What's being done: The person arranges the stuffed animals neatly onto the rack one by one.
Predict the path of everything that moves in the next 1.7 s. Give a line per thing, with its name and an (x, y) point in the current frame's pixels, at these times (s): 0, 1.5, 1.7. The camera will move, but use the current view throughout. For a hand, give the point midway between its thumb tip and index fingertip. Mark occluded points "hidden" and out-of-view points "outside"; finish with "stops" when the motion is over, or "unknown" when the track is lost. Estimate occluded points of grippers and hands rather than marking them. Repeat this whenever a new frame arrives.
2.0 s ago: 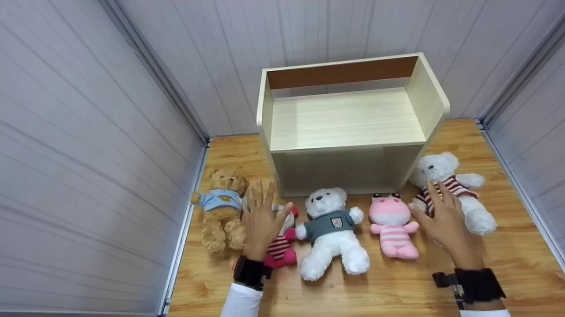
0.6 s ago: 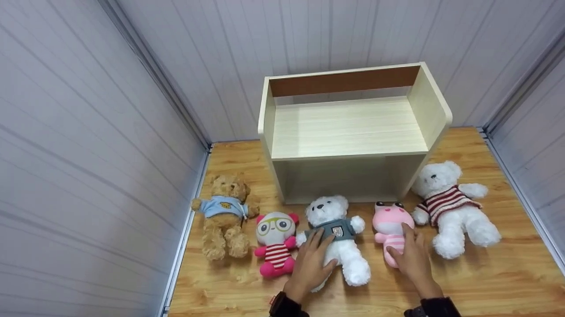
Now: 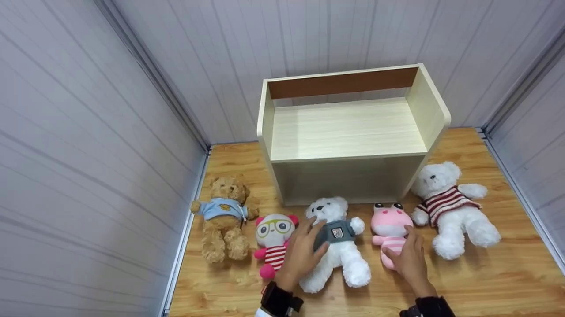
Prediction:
left hand: (324, 230) (265, 123) (265, 118)

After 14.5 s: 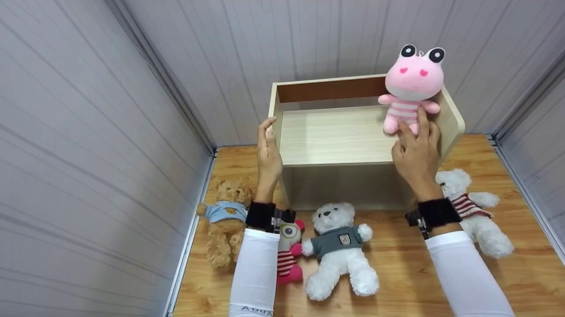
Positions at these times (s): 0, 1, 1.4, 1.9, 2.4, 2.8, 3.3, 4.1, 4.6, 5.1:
white teddy bear in green shirt: (338, 245) (338, 245) (338, 245) (338, 245) (339, 245) (340, 247) (344, 249) (347, 254) (347, 257) (346, 259)
right hand: (398, 131) (396, 164) (383, 186) (361, 221) (353, 237) (351, 242) (356, 245) (360, 252) (360, 259) (356, 268)

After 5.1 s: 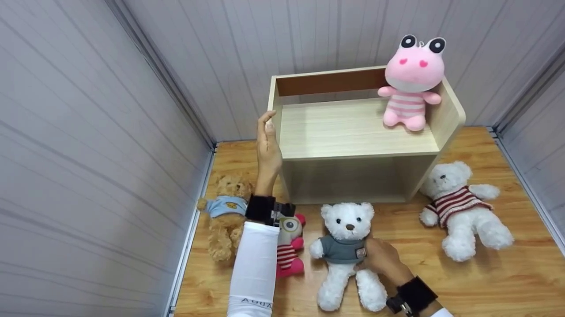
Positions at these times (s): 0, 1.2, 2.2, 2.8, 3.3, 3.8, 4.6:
white teddy bear in green shirt: (346, 252) (349, 248) (357, 219) (363, 207) (365, 187) (371, 165) (374, 134)
right hand: (356, 261) (360, 250) (378, 221) (391, 215) (396, 198) (398, 175) (405, 138)

